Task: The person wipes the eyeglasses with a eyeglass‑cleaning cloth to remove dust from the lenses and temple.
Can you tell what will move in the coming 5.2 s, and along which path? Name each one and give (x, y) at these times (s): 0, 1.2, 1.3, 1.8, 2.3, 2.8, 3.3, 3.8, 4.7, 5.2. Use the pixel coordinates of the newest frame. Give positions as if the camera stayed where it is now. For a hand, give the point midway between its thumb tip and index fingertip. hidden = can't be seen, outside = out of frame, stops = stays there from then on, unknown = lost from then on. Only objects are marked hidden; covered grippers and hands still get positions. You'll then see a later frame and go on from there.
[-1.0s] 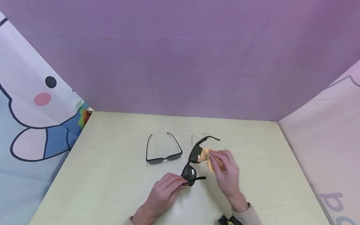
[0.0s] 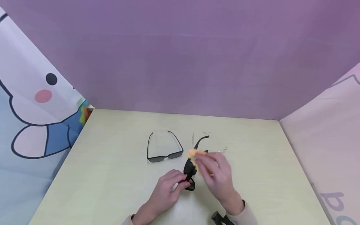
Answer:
thick-framed black wraparound sunglasses: hidden (190, 170) (190, 171) (191, 172) (192, 172) (190, 172) (190, 170) (190, 171) (190, 173) (192, 178)
orange eyeglass-cleaning cloth: (196, 157) (202, 157) (197, 160) (204, 158) (203, 162) (202, 165) (205, 162) (204, 165) (202, 156) (197, 155)
right hand: (195, 160) (201, 159) (198, 163) (206, 157) unknown

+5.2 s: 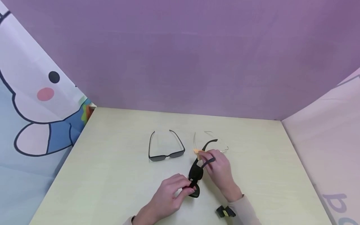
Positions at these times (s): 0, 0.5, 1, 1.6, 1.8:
orange eyeglass-cleaning cloth: (199, 154) (197, 154) (203, 149) (204, 146) hidden
right hand: (200, 153) (198, 154) (205, 150) (205, 146) unknown

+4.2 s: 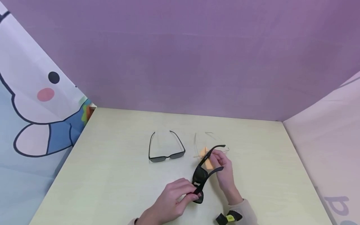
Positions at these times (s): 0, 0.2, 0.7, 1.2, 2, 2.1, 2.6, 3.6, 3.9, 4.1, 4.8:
thick-framed black wraparound sunglasses: (198, 181) (196, 181) (195, 180) (195, 180) (194, 181) (194, 181) (195, 180) (155, 157) (126, 145) (114, 142) (110, 139)
orange eyeglass-cleaning cloth: (207, 159) (204, 159) (209, 152) (210, 152) (208, 152) (204, 156) (209, 151) (204, 165) (205, 164) (204, 165) (202, 167)
left hand: (198, 197) (197, 197) (196, 197) (196, 197) (195, 198) (195, 198) (195, 197) (155, 172) (135, 159) (127, 155) (123, 153)
right hand: (209, 154) (208, 154) (212, 149) (213, 148) (210, 149) (207, 152) (212, 147) (207, 160) (208, 160) (208, 160) (206, 163)

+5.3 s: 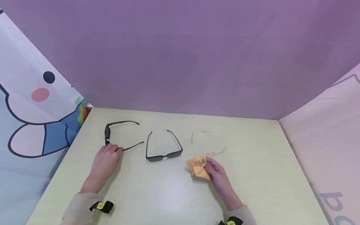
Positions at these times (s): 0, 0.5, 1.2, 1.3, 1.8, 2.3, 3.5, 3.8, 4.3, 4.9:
thin-framed black square sunglasses: (165, 156) (165, 156) (166, 156) (167, 157) (168, 157) (170, 157) (184, 146) (189, 149) (190, 149) (190, 151)
orange eyeglass-cleaning cloth: (199, 166) (198, 167) (199, 167) (199, 167) (199, 167) (199, 167) (201, 161) (199, 162) (186, 168) (185, 168)
left hand: (118, 152) (131, 150) (148, 160) (150, 161) (151, 163) (153, 163) (173, 164) (177, 167) (181, 170) (182, 171)
right hand: (202, 162) (201, 162) (202, 163) (202, 163) (202, 163) (202, 163) (204, 156) (198, 157) (184, 166) (183, 166)

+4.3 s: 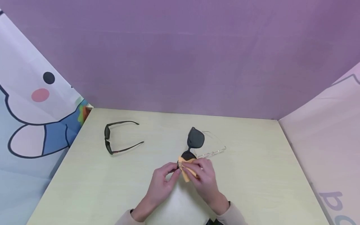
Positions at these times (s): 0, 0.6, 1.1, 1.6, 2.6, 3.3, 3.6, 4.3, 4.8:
orange eyeglass-cleaning cloth: (186, 167) (185, 168) (184, 169) (184, 170) (189, 163) (189, 167) (191, 164) (194, 164) (195, 163)
right hand: (184, 166) (183, 166) (183, 168) (183, 168) (186, 163) (186, 166) (188, 164) (190, 163) (191, 163)

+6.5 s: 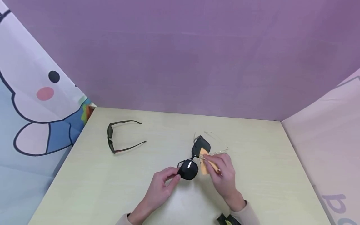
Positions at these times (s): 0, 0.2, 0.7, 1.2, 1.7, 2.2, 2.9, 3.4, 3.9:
orange eyeglass-cleaning cloth: (206, 160) (209, 156) (209, 153) (210, 151) (208, 154) (207, 156) (211, 152) stops
right hand: (204, 160) (206, 155) stops

